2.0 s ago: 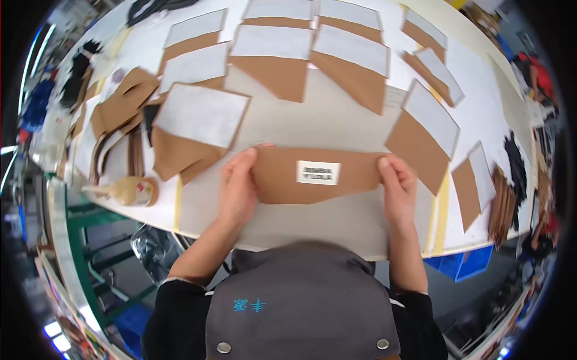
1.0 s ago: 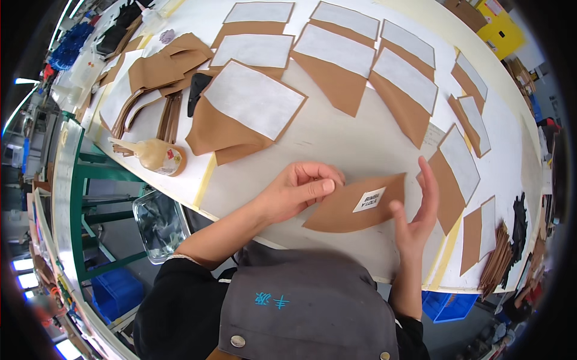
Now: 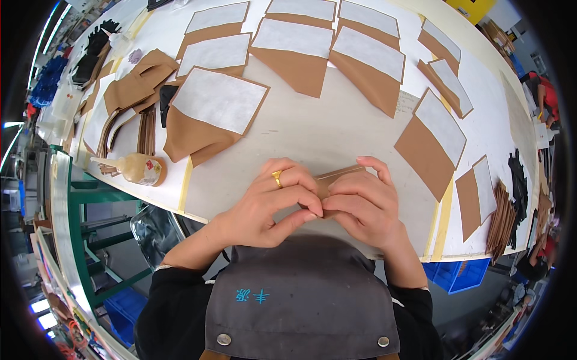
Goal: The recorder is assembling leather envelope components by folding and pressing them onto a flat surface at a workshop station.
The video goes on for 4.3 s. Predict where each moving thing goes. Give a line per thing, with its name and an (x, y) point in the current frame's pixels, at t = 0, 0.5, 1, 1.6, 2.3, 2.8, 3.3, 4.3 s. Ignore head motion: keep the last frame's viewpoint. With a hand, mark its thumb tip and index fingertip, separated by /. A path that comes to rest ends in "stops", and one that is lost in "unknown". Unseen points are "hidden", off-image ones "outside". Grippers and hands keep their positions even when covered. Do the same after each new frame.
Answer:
brown leather panel with brand label: (326, 184) (323, 192) (329, 186) (336, 170) (356, 174) (351, 171) (346, 180) (340, 173)
left hand: (309, 216)/(316, 211) (319, 204)/(319, 201) (321, 202)/(323, 195) (286, 164)/(297, 167) (330, 177)/(342, 134) (337, 195)/(347, 145) (354, 184)/(369, 150) (315, 206)/(318, 149)
right hand: (328, 207)/(330, 203) (323, 203)/(328, 200) (324, 197)/(330, 194) (354, 186)/(355, 173) (366, 216)/(380, 182) (341, 201)/(367, 152) (334, 227)/(357, 179) (344, 201)/(362, 148)

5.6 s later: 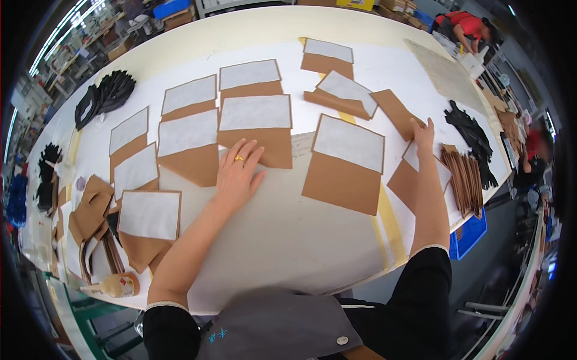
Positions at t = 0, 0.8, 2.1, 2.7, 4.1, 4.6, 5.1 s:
brown leather panel with white lining: (256, 129) (269, 235) (213, 211) stops
brown leather panel with white lining: (413, 175) (413, 175) (367, 244) (282, 281) (301, 261) stops
left hand: (260, 171)/(261, 152) (253, 271)/(259, 255) (240, 265)/(217, 225) (253, 297)/(258, 295) (268, 268)/(270, 258) (269, 269)/(270, 258) unknown
right hand: (411, 119)/(427, 119) (291, 266)/(290, 260) (345, 263)/(349, 255) (316, 303)/(302, 292) (350, 252)/(348, 247) (350, 253)/(347, 246) (347, 254)/(343, 247)

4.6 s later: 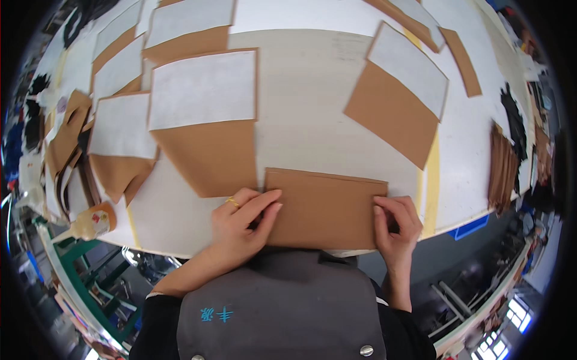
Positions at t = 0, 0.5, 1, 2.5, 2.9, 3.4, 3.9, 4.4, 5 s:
brown leather panel with white lining: (325, 210) (320, 210) (325, 209) (322, 207) (320, 207) (322, 198) (460, 163) (465, 166) (465, 166)
brown leather panel with white lining: (398, 94) (398, 94) (398, 94) (398, 94) (398, 94) (398, 94) (398, 94) (370, 144) (316, 223)
right hand: (379, 206)/(379, 198) (374, 206)/(374, 198) (381, 204)/(379, 198) (371, 241)/(368, 184) (380, 247)/(376, 187) (356, 195)/(359, 169) (461, 167)/(478, 150) (350, 182)/(354, 182) (358, 267)/(361, 248)

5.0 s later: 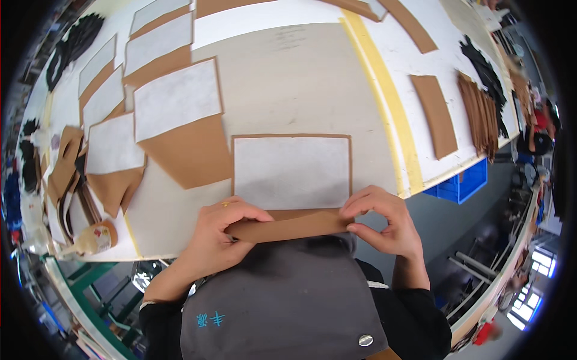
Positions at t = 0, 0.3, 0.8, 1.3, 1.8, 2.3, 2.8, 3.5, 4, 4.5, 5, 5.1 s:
brown leather panel with white lining: (292, 191) (291, 187) (312, 169) (296, 179) (298, 178) (299, 178) (297, 178) (296, 180) (299, 181) (301, 168) stops
left hand: (251, 232)/(265, 220) (255, 219)/(267, 206) (250, 199)/(251, 194) (249, 214)/(243, 207) (256, 214)/(252, 206) (256, 216)/(252, 212) (259, 217)/(258, 212) (268, 221)/(265, 214) (266, 233)/(266, 228) (261, 183)/(257, 167) (255, 182)/(256, 164) (254, 185)/(255, 166)
right hand: (350, 233)/(345, 210) (327, 231)/(335, 182) (277, 220)/(277, 182) (383, 175)/(387, 160) (432, 181)/(432, 161) (462, 151)/(460, 137) (422, 97)/(413, 81) (421, 99)/(424, 74) (345, 218)/(341, 203) (361, 161)/(364, 141) (357, 154)/(356, 146) (356, 152)/(354, 145)

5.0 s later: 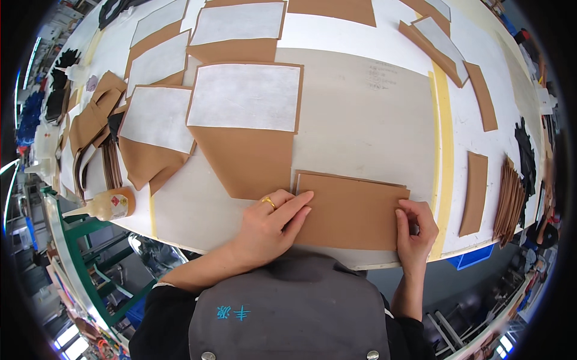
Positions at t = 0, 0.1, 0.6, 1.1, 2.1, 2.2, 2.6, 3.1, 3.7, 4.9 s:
brown leather panel with white lining: (243, 129) (243, 129) (243, 129) (243, 129) (243, 129) (243, 129) (243, 129) (243, 129) (243, 129) (283, 176)
brown leather panel with white lining: (350, 211) (350, 211) (339, 214) (342, 215) (336, 207) (337, 208) (342, 209) (342, 207) (347, 202) (475, 193)
left hand: (302, 208)/(311, 193) (301, 210)/(310, 194) (290, 207)/(300, 193) (294, 207)/(304, 192) (301, 229)/(306, 178) (288, 233)/(305, 177) (275, 235)/(306, 175) (332, 215)/(347, 178) (302, 209)/(307, 173) (298, 220)/(303, 217)
right hand: (400, 211)/(402, 204) (399, 209)/(401, 203) (393, 211)/(395, 201) (394, 210)/(396, 202) (384, 239)/(397, 200) (386, 246)/(393, 197) (392, 252)/(396, 197) (357, 212)/(363, 183) (381, 197)/(390, 173) (324, 236)/(326, 219)

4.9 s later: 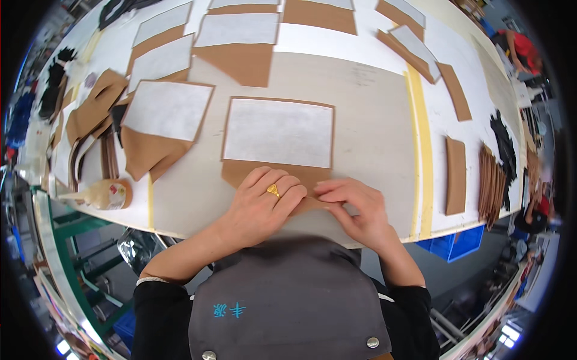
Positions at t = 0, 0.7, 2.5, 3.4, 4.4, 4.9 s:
brown leather panel with white lining: (279, 160) (309, 173) (310, 170) (311, 167) (310, 164) (311, 157)
left hand: (294, 201)/(299, 195) (267, 194)/(269, 186) (260, 168)/(264, 156) (288, 185)/(293, 144) (261, 199)/(272, 147) (270, 213)/(274, 196)
right hand: (319, 215)/(320, 196) (364, 196)/(365, 192) (360, 171)/(357, 157) (351, 176)/(343, 146) (371, 199)/(360, 145) (282, 207)/(266, 163)

